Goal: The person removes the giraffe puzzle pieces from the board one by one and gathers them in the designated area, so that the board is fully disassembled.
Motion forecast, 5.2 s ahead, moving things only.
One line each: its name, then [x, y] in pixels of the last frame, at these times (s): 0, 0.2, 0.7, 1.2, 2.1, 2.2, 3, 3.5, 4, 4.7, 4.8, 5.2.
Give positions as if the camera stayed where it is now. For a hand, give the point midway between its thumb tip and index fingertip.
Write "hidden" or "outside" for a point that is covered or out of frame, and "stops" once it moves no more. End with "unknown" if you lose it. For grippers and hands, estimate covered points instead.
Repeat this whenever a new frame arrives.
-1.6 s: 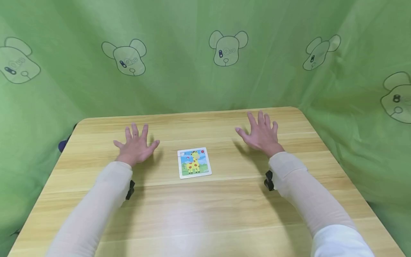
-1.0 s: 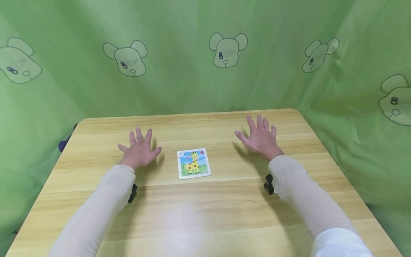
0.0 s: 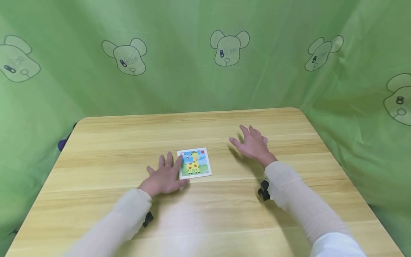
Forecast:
left hand: [196, 166] [202, 174] unknown
right hand: [245, 131] [241, 133] [225, 142] [207, 150] [196, 155] stops

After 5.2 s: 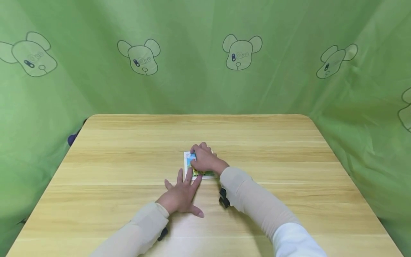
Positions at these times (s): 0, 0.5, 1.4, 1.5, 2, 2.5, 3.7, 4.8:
blue sky corner puzzle piece: [191, 157] [191, 158] [191, 157] [191, 157] [191, 156] [191, 155] [220, 153] [231, 152]
right hand: [201, 157] [200, 158] [199, 157] [200, 157] [200, 156] [201, 153] [229, 150] [241, 150]

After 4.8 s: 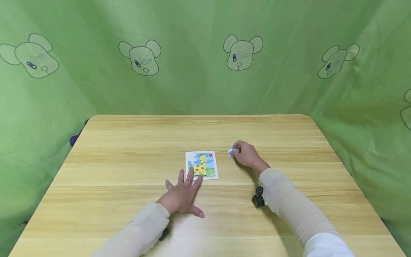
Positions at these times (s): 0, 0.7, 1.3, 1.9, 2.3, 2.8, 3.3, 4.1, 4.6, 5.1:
right hand: [242, 150] [241, 149] [224, 148] [206, 157] [205, 158] [206, 158] [206, 158] [209, 156] stops

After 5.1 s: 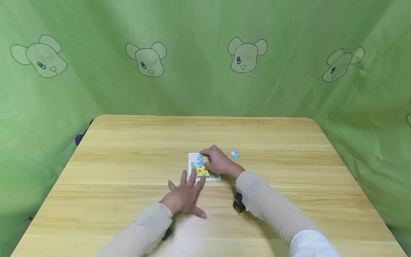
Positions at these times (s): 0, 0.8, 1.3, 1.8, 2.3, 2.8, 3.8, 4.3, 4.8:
giraffe head puzzle piece: [204, 158] [203, 157] [206, 155] [221, 152] [243, 153] [250, 155] [246, 154] stops
right hand: [213, 158] [211, 156] [216, 154] [232, 149] [255, 150] [263, 154] [258, 153] stops

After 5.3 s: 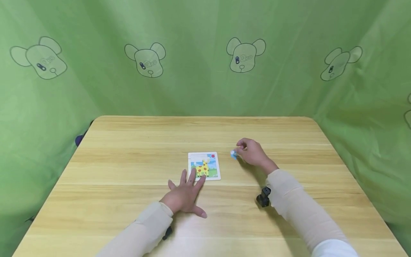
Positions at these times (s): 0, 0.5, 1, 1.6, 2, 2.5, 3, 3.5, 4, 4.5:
red sun puzzle piece: [213, 157] [213, 157] [213, 157] [212, 158] [212, 158] [212, 155] [221, 151] [243, 148] [259, 149] [261, 153]
right hand: [246, 147] [230, 153] [219, 159] [217, 160] [218, 160] [219, 155] [228, 150] [250, 146] [268, 148] [270, 151]

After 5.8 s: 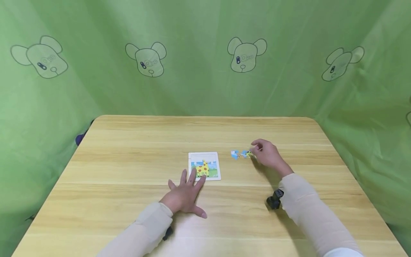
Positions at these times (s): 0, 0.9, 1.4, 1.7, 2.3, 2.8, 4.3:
blue and green puzzle piece: [196, 165] [196, 165] [196, 165] [196, 165] [196, 164] [196, 164] [212, 159]
right hand: [260, 147] [220, 156] [209, 163] [207, 165] [208, 164] [207, 163] [222, 157]

